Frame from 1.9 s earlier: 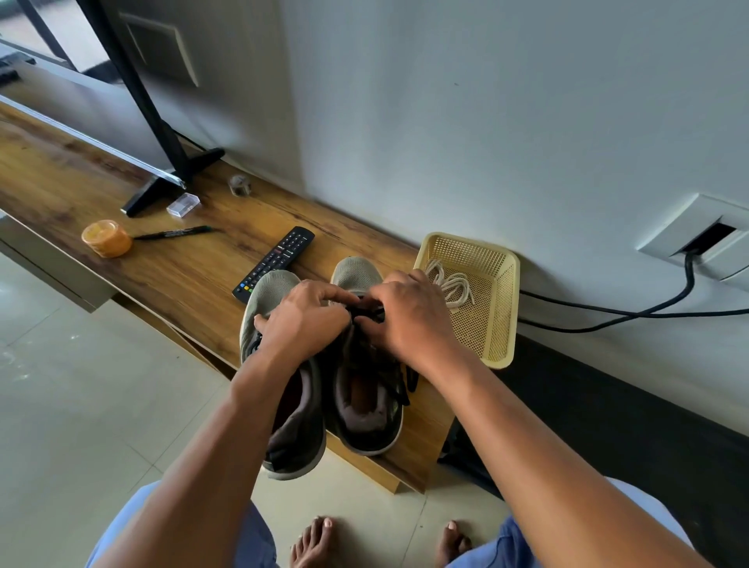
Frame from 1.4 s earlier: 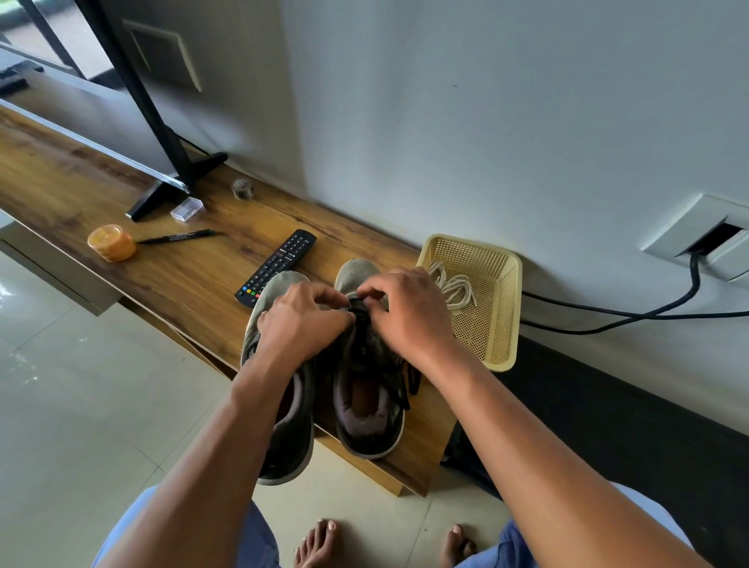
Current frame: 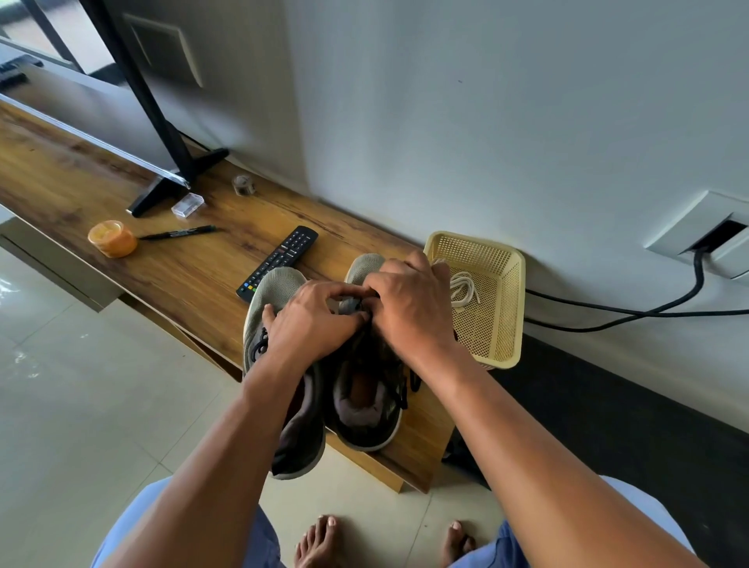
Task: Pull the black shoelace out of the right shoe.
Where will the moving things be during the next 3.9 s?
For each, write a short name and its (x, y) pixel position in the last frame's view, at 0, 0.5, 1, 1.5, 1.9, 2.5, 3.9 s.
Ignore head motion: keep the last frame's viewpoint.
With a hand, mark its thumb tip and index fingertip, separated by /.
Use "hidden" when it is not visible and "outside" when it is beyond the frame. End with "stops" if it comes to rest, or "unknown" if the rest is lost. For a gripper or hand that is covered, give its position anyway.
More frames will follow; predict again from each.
black shoelace: (374, 328) (373, 305) (368, 307) (367, 315) (371, 309) (387, 328) (403, 357)
left hand: (368, 308)/(370, 292) (369, 306)/(360, 283) (353, 301)/(354, 289) (341, 313)/(343, 292) (330, 310)/(333, 300) (381, 311)/(379, 287) (404, 349)/(378, 286)
right hand: (375, 301)/(374, 296) (388, 282)/(382, 280) (362, 311)/(375, 297) (384, 315)/(407, 324) (413, 317)/(432, 336) (392, 301)/(387, 301) (379, 289)/(369, 275)

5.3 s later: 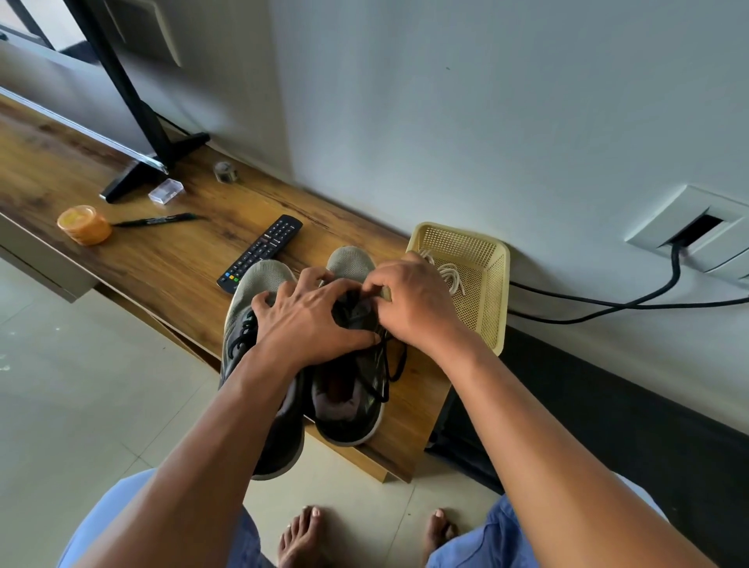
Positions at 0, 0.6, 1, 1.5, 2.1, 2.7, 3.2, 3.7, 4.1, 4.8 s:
black shoelace: (389, 349) (383, 348) (384, 350) (389, 290) (395, 366) (396, 342) (411, 283) (389, 341) (395, 348) (393, 347)
left hand: (382, 333)/(360, 279) (381, 330)/(355, 278) (375, 328)/(362, 281) (379, 329)/(359, 281) (382, 330)/(361, 282) (380, 328)/(357, 278) (381, 330)/(361, 282) (344, 301)/(340, 276) (343, 299)/(332, 276) (332, 311)/(323, 305)
right hand: (370, 297)/(362, 294) (376, 284)/(364, 283) (351, 300)/(374, 302) (393, 227)/(390, 241) (366, 263)/(381, 271) (360, 277)/(372, 293) (439, 180)/(437, 216) (371, 289)/(368, 282) (358, 292)/(358, 295) (352, 281)/(350, 289)

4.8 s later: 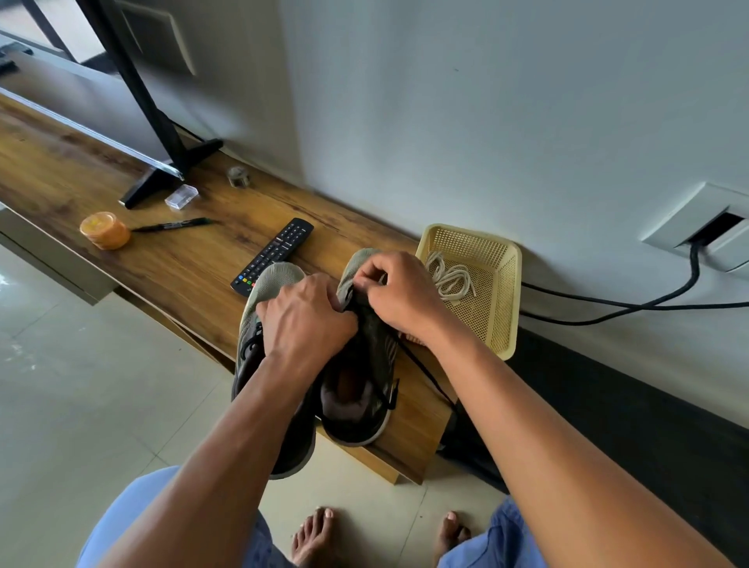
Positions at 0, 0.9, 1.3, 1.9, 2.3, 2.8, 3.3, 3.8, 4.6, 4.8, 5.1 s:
black shoelace: (404, 349) (385, 373) (359, 293) (363, 282) (363, 281) (397, 324) (392, 318) (364, 280) (394, 317) (366, 318) (356, 307)
left hand: (342, 313)/(334, 308) (337, 299)/(329, 307) (343, 303)/(334, 310) (358, 320)/(331, 313) (340, 308)/(334, 322) (336, 310)/(328, 321) (335, 306)/(327, 319) (339, 306)/(330, 316) (335, 305)/(330, 318) (339, 307)/(333, 316) (341, 304)/(330, 318)
right hand: (363, 283)/(360, 291) (322, 286)/(352, 295) (347, 287)/(348, 282) (345, 273)/(365, 295) (356, 259)/(344, 276) (352, 269)/(372, 282) (361, 259)/(360, 258) (343, 270)/(356, 270) (379, 243)/(392, 266) (343, 255)/(362, 269) (347, 277)/(359, 283)

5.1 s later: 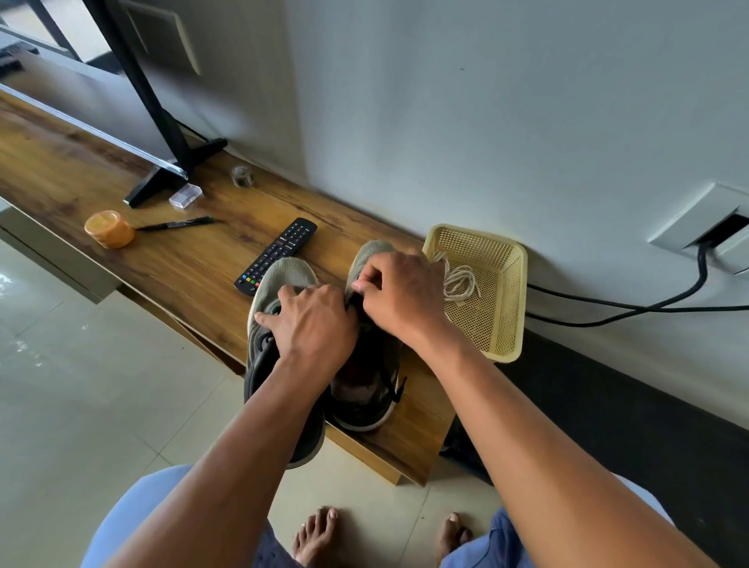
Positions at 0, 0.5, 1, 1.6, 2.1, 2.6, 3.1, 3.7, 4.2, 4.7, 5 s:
black shoelace: (360, 307) (400, 321) (363, 312) (380, 324) (365, 285) (369, 289) (361, 290) (384, 293) (358, 295) (412, 300) (418, 308)
right hand: (351, 277)/(363, 284) (395, 250)/(397, 258) (360, 279)/(362, 288) (377, 258)/(373, 253) (372, 248)/(367, 250) (378, 266)/(369, 235) (369, 257)/(365, 261) (406, 248)/(396, 258) (363, 279)/(360, 283) (430, 219)/(415, 221) (407, 236)/(420, 271)

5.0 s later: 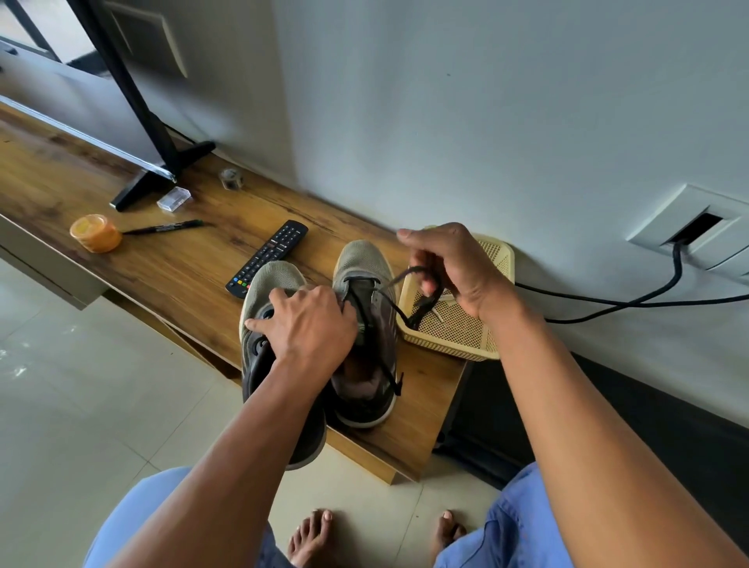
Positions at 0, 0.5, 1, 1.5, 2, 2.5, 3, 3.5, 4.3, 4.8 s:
black shoelace: (410, 307) (400, 329) (404, 327) (407, 321) (411, 325) (412, 318) (411, 318) (409, 312) (416, 314) (415, 329)
left hand: (343, 301)/(329, 320) (340, 304)/(339, 276) (359, 322)/(348, 267) (363, 314)/(340, 260) (364, 324)/(363, 262) (352, 327)/(358, 265) (355, 326)/(357, 266) (351, 327)/(353, 267) (357, 326)/(352, 268) (358, 325)/(356, 266)
right hand: (398, 237)/(411, 271) (377, 277)/(372, 273) (383, 272)/(377, 272) (381, 265)/(375, 274) (378, 279)/(374, 274) (385, 276)/(381, 279) (387, 275)/(381, 272) (382, 246)/(379, 244) (403, 251)/(377, 239) (389, 286)/(374, 278)

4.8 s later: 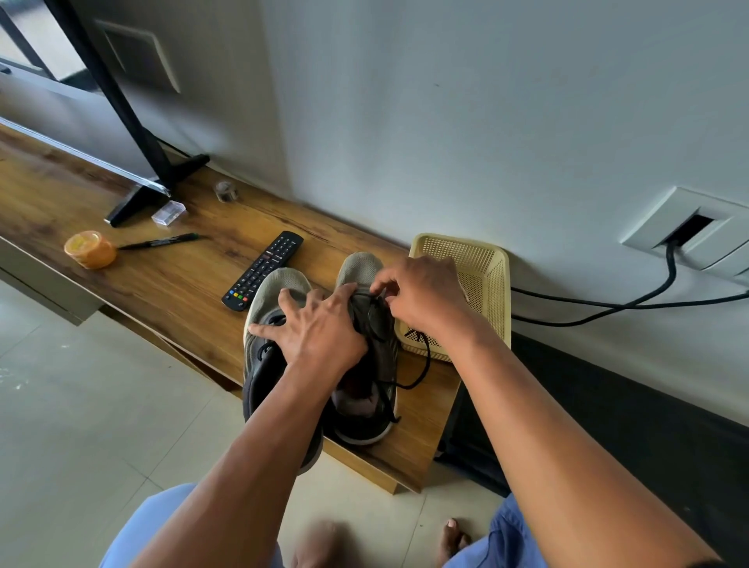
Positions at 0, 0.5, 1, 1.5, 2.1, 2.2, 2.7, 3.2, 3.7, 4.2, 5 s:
black shoelace: (412, 337) (404, 299) (404, 341) (395, 315) (381, 317) (380, 317) (380, 289) (370, 308) (376, 302) (369, 300) (372, 309)
left hand: (356, 335)/(352, 276) (345, 340)/(352, 276) (351, 335)/(350, 275) (346, 339)/(351, 275) (358, 332)/(347, 291) (357, 334)/(347, 289) (349, 337)/(351, 276) (350, 339)/(345, 286) (346, 338)/(350, 276) (351, 341)/(348, 286) (357, 337)/(326, 292)
right hand: (385, 295)/(370, 287) (394, 215)/(382, 212) (378, 287)/(377, 286) (379, 244)/(373, 244) (376, 295)/(373, 285) (379, 294)/(376, 288) (397, 227)/(396, 213) (370, 294)/(377, 289) (368, 242)/(380, 237) (380, 294)/(379, 288) (369, 258)/(363, 256)

